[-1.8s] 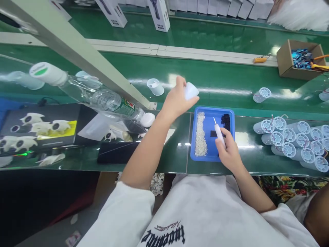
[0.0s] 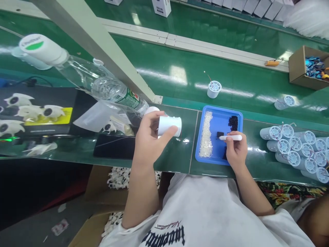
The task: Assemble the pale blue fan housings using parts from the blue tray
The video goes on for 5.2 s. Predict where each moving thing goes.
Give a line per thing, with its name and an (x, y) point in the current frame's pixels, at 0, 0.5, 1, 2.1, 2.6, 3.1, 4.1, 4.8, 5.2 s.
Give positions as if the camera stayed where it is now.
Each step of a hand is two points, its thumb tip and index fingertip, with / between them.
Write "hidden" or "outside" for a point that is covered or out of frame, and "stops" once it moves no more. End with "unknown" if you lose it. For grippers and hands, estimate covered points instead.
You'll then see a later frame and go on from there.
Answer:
pale blue fan housing: (170, 126) (175, 131) (179, 135) (195, 143) (187, 156) (196, 123) (205, 88) (215, 88) (215, 88)
pale blue fan housing: (101, 67) (101, 67) (101, 67) (101, 67) (101, 67) (101, 67) (101, 67) (160, 74) (178, 84)
white pen-shaped screwdriver: (230, 138) (229, 138) (230, 136) (231, 155) (200, 168) (206, 170) (236, 146) (230, 146) (228, 145)
left hand: (177, 128)/(165, 115) (181, 132)/(172, 121) (185, 136)/(172, 124) (199, 137)/(196, 142) (175, 141)/(177, 160) unknown
right hand: (228, 137)/(229, 135) (226, 137)/(227, 136) (226, 136)/(227, 134) (229, 160)/(232, 153) (197, 173)/(193, 173) (207, 179)/(196, 176) (233, 146)/(235, 146) (231, 144)/(227, 143) (228, 143)/(225, 143)

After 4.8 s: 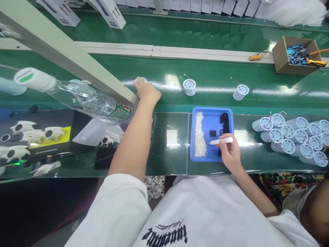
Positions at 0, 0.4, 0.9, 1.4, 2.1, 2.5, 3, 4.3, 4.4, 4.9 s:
pale blue fan housing: (140, 83) (156, 90) (171, 123) (166, 124) (164, 121) (163, 121) (161, 122) stops
white pen-shaped screwdriver: (221, 141) (220, 141) (221, 144) (225, 148) (225, 146) (225, 146) (224, 145) (232, 141) stops
left hand: (163, 86)/(154, 87) (156, 88)/(157, 85) (168, 121)/(171, 120) (170, 125)/(164, 119) (171, 124)/(163, 124) stops
right hand: (221, 139)/(219, 139) (219, 139)/(217, 140) (216, 142)/(218, 145) (220, 146)/(221, 149) (222, 143)/(223, 145) (221, 143)/(222, 146) (221, 143)/(222, 146) (230, 140)/(230, 141) (231, 140)/(231, 142) (228, 140)/(228, 141)

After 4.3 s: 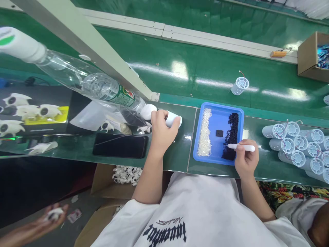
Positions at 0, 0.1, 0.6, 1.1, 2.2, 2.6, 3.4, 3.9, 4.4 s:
pale blue fan housing: (173, 119) (173, 119) (173, 120) (174, 122) (188, 134) (189, 136) stops
white pen-shaped screwdriver: (241, 147) (242, 148) (239, 147) (246, 147) (242, 150) (234, 139) (237, 137) (241, 135) (234, 135)
left hand: (176, 119)/(168, 119) (176, 119)/(168, 119) (176, 119)/(167, 119) (177, 121)/(169, 124) (182, 132)/(181, 128) (184, 133)/(185, 129) stops
right hand: (239, 145)/(238, 146) (240, 145)/(239, 147) (236, 145)/(237, 146) (248, 144)/(245, 144) (245, 155)/(245, 147) (236, 141)/(235, 134) (239, 136)/(238, 130) (240, 133)/(242, 131) (231, 135)/(232, 133)

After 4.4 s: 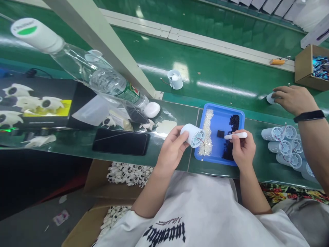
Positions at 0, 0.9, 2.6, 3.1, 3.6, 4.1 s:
pale blue fan housing: (193, 136) (197, 134) (239, 138) (234, 88) (238, 91) (238, 91)
pale blue fan housing: (175, 80) (175, 80) (175, 80) (175, 80) (214, 85) (200, 96)
white pen-shaped screwdriver: (235, 136) (233, 136) (213, 160) (230, 139) (227, 141) (237, 136)
left hand: (189, 131)/(188, 130) (192, 129)/(188, 132) (218, 129)/(205, 124) (220, 96)/(229, 88) (206, 95)/(212, 84) (209, 101)/(192, 80)
right hand: (232, 135)/(232, 134) (230, 136)/(230, 134) (215, 169)/(200, 167) (227, 140)/(229, 139) (223, 140)/(223, 140) (233, 134)/(234, 134)

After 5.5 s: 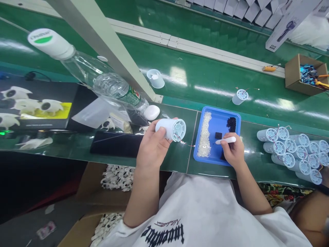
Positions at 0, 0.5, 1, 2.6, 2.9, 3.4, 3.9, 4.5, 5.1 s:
pale blue fan housing: (171, 130) (174, 132) (183, 135) (183, 176) (217, 113) (229, 90) (232, 94) stops
pale blue fan housing: (155, 78) (155, 78) (155, 78) (155, 78) (155, 78) (155, 78) (200, 88) (184, 111) (165, 122)
white pen-shaped screwdriver: (226, 141) (227, 136) (227, 153) (208, 183) (214, 147) (228, 144) (224, 143) (227, 143) (227, 143)
left hand: (165, 125)/(166, 122) (169, 126)/(172, 126) (185, 129)/(185, 128) (169, 185)/(174, 185) (216, 116)/(199, 106) (213, 86)/(215, 79) (193, 92)/(193, 81) (181, 96)/(176, 97) (159, 112)/(157, 114)
right hand: (222, 140)/(222, 140) (223, 136)/(223, 135) (223, 159)/(228, 153) (206, 197)/(188, 194) (215, 152)/(208, 147) (226, 141)/(224, 142) (223, 142)/(220, 140) (224, 141)/(223, 141) (224, 142)/(224, 140)

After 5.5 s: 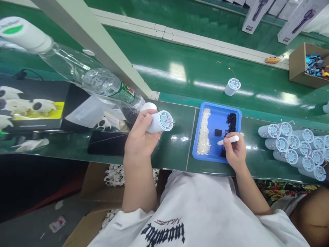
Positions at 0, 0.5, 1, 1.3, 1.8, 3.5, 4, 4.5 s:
pale blue fan housing: (160, 121) (159, 123) (165, 125) (167, 126) (168, 125) (193, 135) (185, 148) (193, 136)
white pen-shaped screwdriver: (228, 140) (239, 138) (242, 139) (245, 139) (237, 142) (230, 151) (201, 162) (207, 158)
left hand: (156, 112)/(154, 114) (159, 119)/(155, 115) (166, 123)/(162, 116) (166, 123)/(163, 117) (160, 119)/(158, 120) (194, 130)/(189, 133) (171, 131)/(176, 155) (206, 132)/(196, 126)
right hand: (224, 138)/(225, 139) (243, 133)/(240, 136) (250, 131)/(242, 134) (251, 134)/(245, 136) (234, 141)/(233, 139) (228, 155)/(230, 149) (199, 167)/(196, 170) (205, 164)/(196, 163)

